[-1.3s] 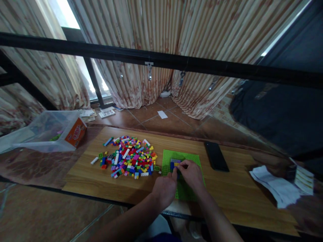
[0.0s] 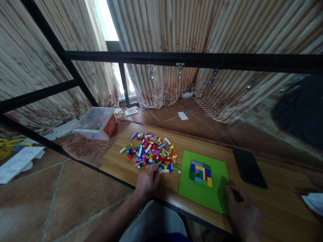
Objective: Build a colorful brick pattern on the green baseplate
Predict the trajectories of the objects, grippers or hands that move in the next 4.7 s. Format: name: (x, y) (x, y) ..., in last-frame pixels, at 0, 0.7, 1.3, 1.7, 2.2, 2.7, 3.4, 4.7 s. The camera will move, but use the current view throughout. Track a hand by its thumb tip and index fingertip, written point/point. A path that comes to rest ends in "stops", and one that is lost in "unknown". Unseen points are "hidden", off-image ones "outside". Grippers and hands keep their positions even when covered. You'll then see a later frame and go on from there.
small orange brick: hidden hidden (171, 181) (173, 195) (173, 196) (175, 193) (205, 182) (199, 174)
small dark green brick: hidden hidden (167, 182) (169, 193) (170, 193) (171, 190) hidden hidden
left hand: (157, 173)/(159, 167) (144, 166)/(142, 165) (167, 185)/(168, 179) (170, 195)/(169, 192) (173, 195)/(172, 195) (171, 188)/(170, 189) (154, 160)/(158, 155) (146, 157)/(148, 152)
right hand: (228, 188)/(228, 189) (227, 189)/(228, 189) (177, 189)/(176, 181) (169, 198)/(169, 194) (172, 199)/(171, 196) (179, 196)/(177, 190) (205, 185)/(203, 180) (200, 175)/(198, 171)

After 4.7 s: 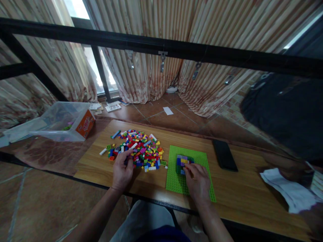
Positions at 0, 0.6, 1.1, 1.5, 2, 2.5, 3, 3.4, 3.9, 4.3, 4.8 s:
right hand: (186, 168)/(184, 165) (185, 169)/(183, 165) (185, 169)/(182, 165) (183, 168)/(182, 165) (183, 169)/(181, 166) (188, 170)/(184, 168) (184, 177)/(182, 168) (184, 174)/(182, 168) (200, 173)/(198, 166) (192, 164)/(193, 157) (189, 167)/(193, 156)

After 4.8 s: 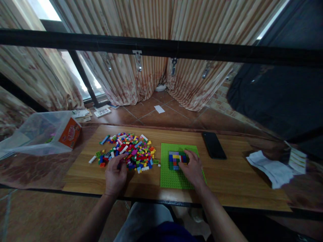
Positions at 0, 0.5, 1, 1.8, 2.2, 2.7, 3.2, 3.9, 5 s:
left hand: (125, 161)/(127, 156) (124, 161)/(127, 156) (125, 161)/(128, 156) (124, 162)/(128, 157) (112, 167)/(115, 161) (97, 157)/(94, 151) (109, 159)/(110, 155) (112, 155)/(111, 154) (166, 184)/(170, 172)
right hand: (182, 162)/(184, 151) (181, 162)/(183, 150) (189, 154)/(190, 148) (166, 152)/(171, 143) (168, 155)/(174, 145) (169, 155)/(174, 146) (169, 154)/(173, 146) (203, 150)/(196, 149) (201, 158)/(197, 156)

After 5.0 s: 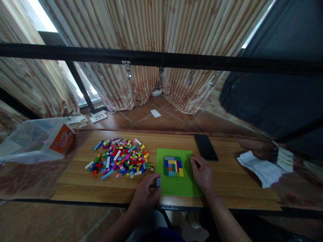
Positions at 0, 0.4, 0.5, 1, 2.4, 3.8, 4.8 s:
gray brick: (158, 182) (162, 176) (163, 174) (160, 171) (163, 176) (175, 158) (175, 158)
left hand: (158, 189)/(162, 176) (162, 182)/(167, 171) (162, 180)/(167, 169) (163, 175)/(164, 172) (163, 178)/(163, 174) (168, 165)/(171, 157) (167, 161)/(173, 156)
right hand: (193, 160)/(190, 159) (193, 161)/(190, 159) (193, 160)/(190, 159) (183, 167)/(178, 162) (164, 183)/(164, 174) (179, 159)/(176, 156) (179, 160)/(176, 157)

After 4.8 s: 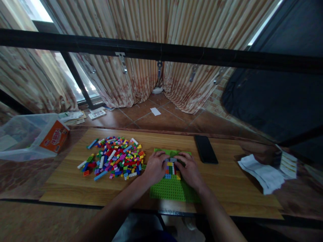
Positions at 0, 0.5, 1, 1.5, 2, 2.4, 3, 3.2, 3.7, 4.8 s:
long white brick: (101, 162) (101, 162) (101, 162) (101, 162) (101, 162) (101, 162) (101, 162) (101, 162) (101, 161) (166, 194)
left hand: (164, 162)/(170, 158) (170, 157)/(173, 159) (171, 158)/(173, 160) (171, 158)/(172, 161) (170, 159)/(172, 156) (134, 175)/(139, 167) (101, 167)/(102, 162) (103, 166)/(105, 160) (99, 164)/(104, 159) (166, 197)/(168, 195)
right hand: (177, 162)/(173, 158) (177, 162)/(173, 159) (177, 159)/(173, 159) (176, 158)/(174, 158) (179, 156)/(177, 156) (196, 175)/(195, 171) (200, 177)/(198, 173) (199, 178)/(198, 173) (199, 178)/(198, 174) (168, 190)/(164, 188)

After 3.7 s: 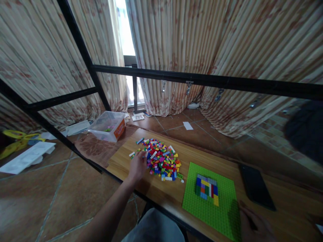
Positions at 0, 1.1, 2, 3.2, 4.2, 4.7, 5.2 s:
long white brick: (146, 155) (205, 208) (217, 188) (216, 187) hidden hidden hidden
left hand: (145, 157)/(148, 154) (207, 210)/(207, 210) (191, 203)/(194, 207) (192, 204)/(195, 209) (191, 205)/(195, 209) (192, 206)/(197, 210) (143, 143)/(144, 141)
right hand: (242, 214)/(240, 209) (209, 205)/(202, 202) (218, 182)/(216, 184) (217, 180)/(214, 182) (217, 181)/(212, 178) (219, 181)/(218, 178) (203, 176)/(207, 169)

